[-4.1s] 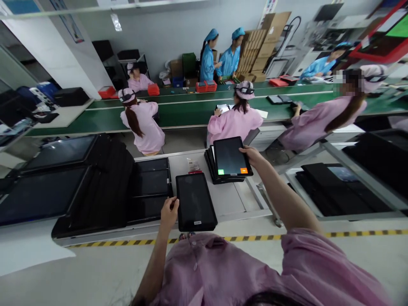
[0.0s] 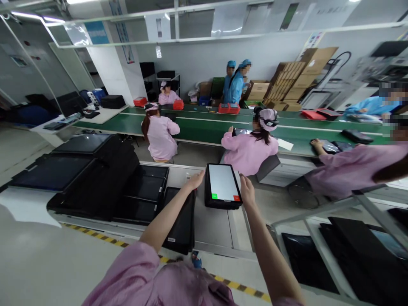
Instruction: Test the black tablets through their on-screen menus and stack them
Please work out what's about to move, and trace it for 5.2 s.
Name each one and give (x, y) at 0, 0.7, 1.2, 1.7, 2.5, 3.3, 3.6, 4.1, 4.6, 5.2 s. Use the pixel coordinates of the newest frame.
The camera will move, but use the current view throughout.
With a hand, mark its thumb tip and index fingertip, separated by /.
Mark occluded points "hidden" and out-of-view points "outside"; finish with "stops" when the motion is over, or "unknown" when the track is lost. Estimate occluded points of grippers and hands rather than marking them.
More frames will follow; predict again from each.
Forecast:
left hand: (203, 170)/(206, 173) (168, 202)/(167, 196) (169, 203)/(167, 196) (164, 222)/(161, 209) (164, 240)/(161, 219) (159, 232)/(161, 220) (158, 214)/(163, 210) (160, 211)/(164, 210) (160, 210)/(164, 208) (164, 209)/(166, 204)
right hand: (241, 177)/(236, 175) (190, 206)/(197, 194) (192, 205)/(195, 193) (192, 206)/(198, 194) (191, 215)/(198, 202) (178, 240)/(195, 214) (182, 232)/(195, 213) (182, 231)/(194, 213) (177, 234)/(193, 212) (182, 221)/(195, 205)

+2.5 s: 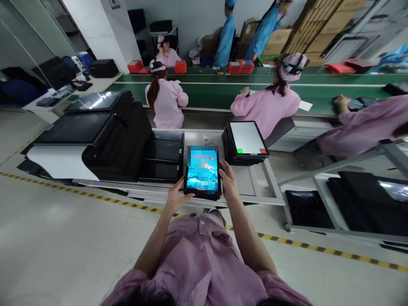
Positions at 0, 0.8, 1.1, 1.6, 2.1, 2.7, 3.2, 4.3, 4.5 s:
left hand: (193, 194)/(187, 177) (188, 187)/(186, 178) (184, 172)/(187, 170) (185, 170)/(188, 170) (185, 170)/(188, 168) (189, 169)/(189, 165) stops
right hand: (218, 171)/(222, 160) (209, 191)/(222, 169) (211, 184)/(221, 168) (211, 184)/(220, 169) (207, 187)/(220, 167) (210, 176)/(219, 163) (211, 174)/(220, 163) (209, 180)/(221, 163) (208, 187)/(220, 166)

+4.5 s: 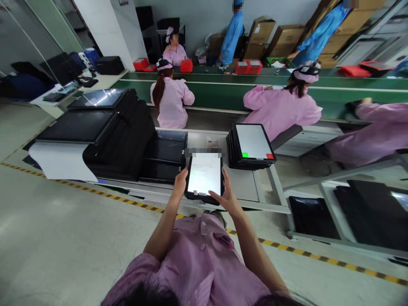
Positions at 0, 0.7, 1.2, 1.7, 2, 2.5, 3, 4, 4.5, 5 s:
right hand: (210, 191)/(223, 168) (215, 181)/(224, 166) (215, 181)/(224, 166) (215, 181)/(224, 167) (216, 182)/(224, 168) (222, 176)/(220, 170) (222, 179)/(215, 176) (224, 180)/(218, 173) (203, 180)/(198, 174) (218, 172)/(213, 167)

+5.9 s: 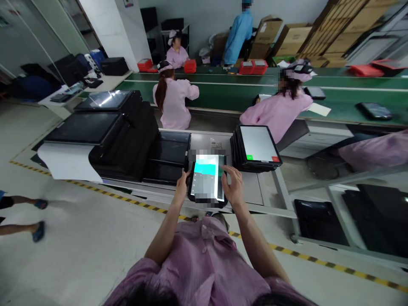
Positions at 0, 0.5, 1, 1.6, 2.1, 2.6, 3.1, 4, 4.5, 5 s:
black tablet: (207, 177) (208, 177) (207, 178) (208, 178) (207, 177) (207, 178) (207, 177) (207, 176) (231, 169) (255, 142)
left hand: (183, 172)/(191, 172) (199, 199)/(190, 180) (197, 197)/(190, 181) (188, 195)/(190, 183) (188, 195)/(190, 184) (187, 195)/(189, 184) (187, 195)/(189, 183) (183, 172)/(191, 173) (204, 160)/(208, 163) (217, 165)/(215, 161)
right hand: (223, 174)/(221, 167) (221, 168)/(220, 160) (221, 166)/(217, 162) (227, 166)/(225, 160) (223, 166)/(221, 161) (222, 166)/(220, 158) (223, 169)/(220, 161) (230, 173)/(230, 164) (255, 164)/(252, 156) (271, 135)/(267, 130)

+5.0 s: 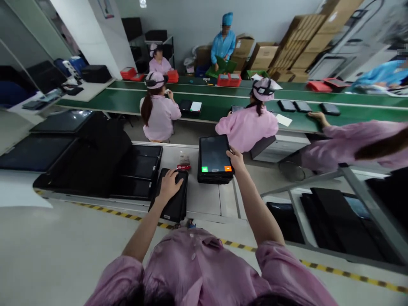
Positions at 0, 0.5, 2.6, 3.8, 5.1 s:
black tablet: (172, 194) (169, 192) (161, 195) (163, 193) (164, 193)
right hand: (226, 150)/(225, 145) (238, 149)/(236, 144) (180, 194)/(187, 183) (175, 204)/(189, 186) (175, 200)/(172, 193)

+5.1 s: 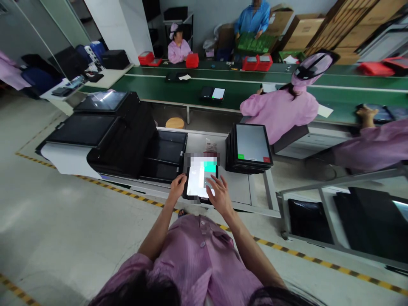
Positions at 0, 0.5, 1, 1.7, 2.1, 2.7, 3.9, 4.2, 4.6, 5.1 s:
right hand: (207, 186)/(203, 179) (207, 187)/(207, 173) (208, 182)/(207, 171) (210, 175)/(207, 167) (209, 176)/(206, 171) (201, 183)/(196, 176) (216, 172)/(221, 163) (215, 169)/(219, 161) (214, 165)/(218, 158) (216, 165)/(219, 157)

